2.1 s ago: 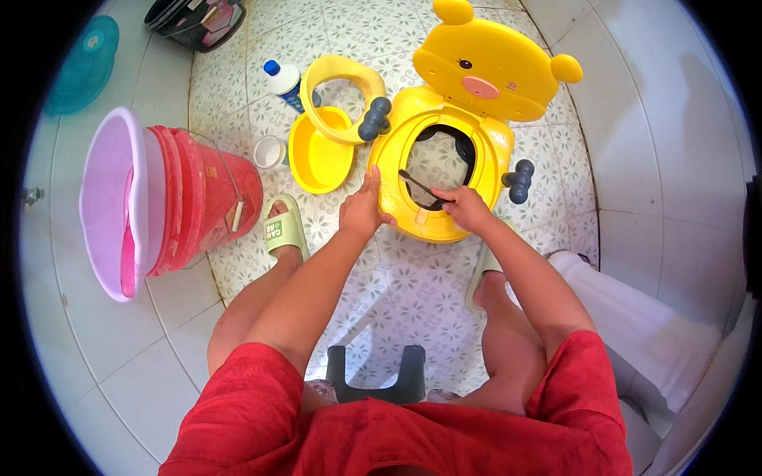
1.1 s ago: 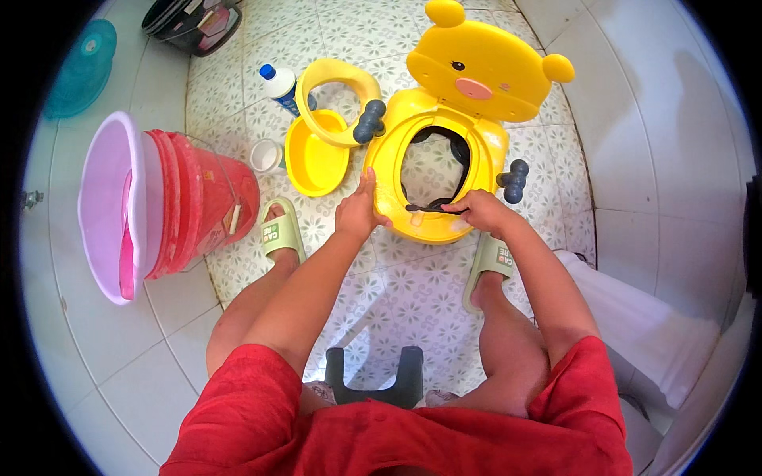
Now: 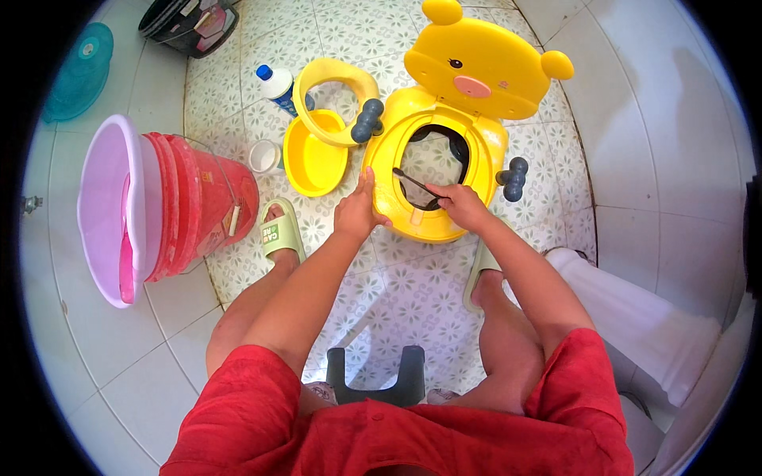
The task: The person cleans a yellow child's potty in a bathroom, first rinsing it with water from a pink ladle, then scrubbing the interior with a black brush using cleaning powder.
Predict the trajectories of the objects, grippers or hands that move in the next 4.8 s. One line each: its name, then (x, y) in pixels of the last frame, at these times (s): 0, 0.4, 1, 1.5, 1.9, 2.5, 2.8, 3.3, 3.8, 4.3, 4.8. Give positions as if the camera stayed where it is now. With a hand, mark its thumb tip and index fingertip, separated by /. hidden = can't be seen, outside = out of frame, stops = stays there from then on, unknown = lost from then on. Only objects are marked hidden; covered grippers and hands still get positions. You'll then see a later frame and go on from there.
small black brush: (414, 182) (418, 201) (417, 174) (420, 205) (415, 189) (424, 209) (405, 216) (448, 231) (435, 230) (415, 228) (443, 236)
left hand: (387, 224)/(368, 167) (385, 224)/(369, 165) (386, 224)/(368, 166) (386, 225)/(367, 167) (387, 223)/(369, 165) (383, 224)/(366, 165) (383, 226)/(368, 165) (376, 222)/(370, 175) (373, 237)/(367, 190) (374, 211)/(355, 196) (385, 212)/(369, 201)
right hand: (441, 202)/(425, 188) (449, 207)/(433, 197) (434, 190)/(424, 178) (449, 212)/(434, 203) (439, 205)/(427, 196) (456, 217)/(441, 210) (431, 225)/(427, 222) (477, 233)/(470, 232) (461, 235)/(455, 236) (439, 237)/(438, 237) (468, 244)/(465, 247)

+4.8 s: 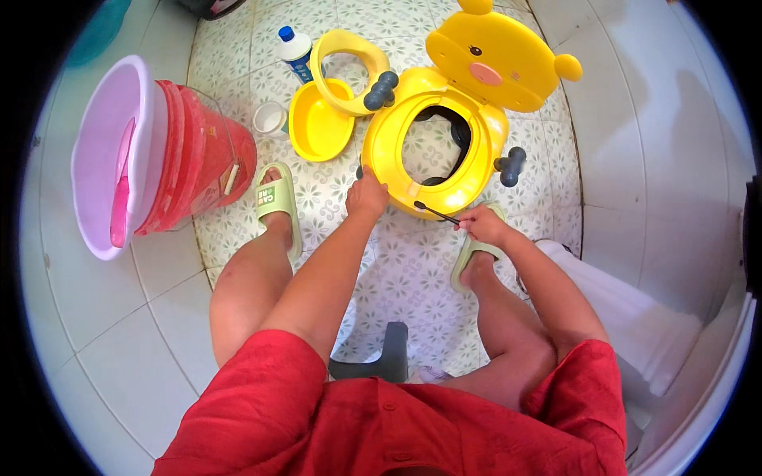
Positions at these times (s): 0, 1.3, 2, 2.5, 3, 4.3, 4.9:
yellow child's potty with bear-face lid: (449, 129) (446, 128) (452, 138) (468, 179) stops
small black brush: (437, 214) (430, 211) (401, 192) (416, 168) (437, 133) (400, 147) (388, 166)
left hand: (384, 185)/(368, 172) (382, 186)/(367, 168) (366, 157)/(352, 125) (384, 126)/(382, 99) (383, 178)/(375, 148) (380, 164)/(383, 137) (376, 162)/(380, 137)
right hand: (460, 223)/(458, 226) (456, 218)/(451, 219) (424, 201)/(424, 201) (431, 184)/(432, 184) (441, 153)/(443, 140) (403, 176)/(405, 147) (387, 193)/(391, 171)

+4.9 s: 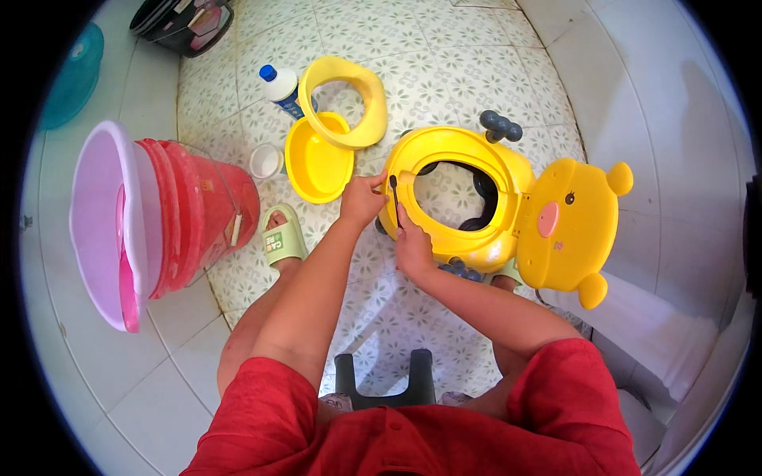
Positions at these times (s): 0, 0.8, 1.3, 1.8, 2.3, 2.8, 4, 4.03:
small black brush: (396, 200) (405, 184) (395, 202) (397, 205) (397, 197) (391, 191) stops
left hand: (383, 197)/(384, 169) (385, 201)/(385, 165) (389, 228)/(377, 193) (387, 218)/(380, 199) (384, 209)/(378, 193) (384, 199)/(378, 174) stops
right hand: (399, 229)/(400, 205) (412, 210)/(408, 184) (396, 231)/(399, 201) (399, 237)/(400, 206) (402, 234)/(401, 201) (391, 227)/(394, 195) (394, 214)/(399, 185) (393, 219)/(398, 189)

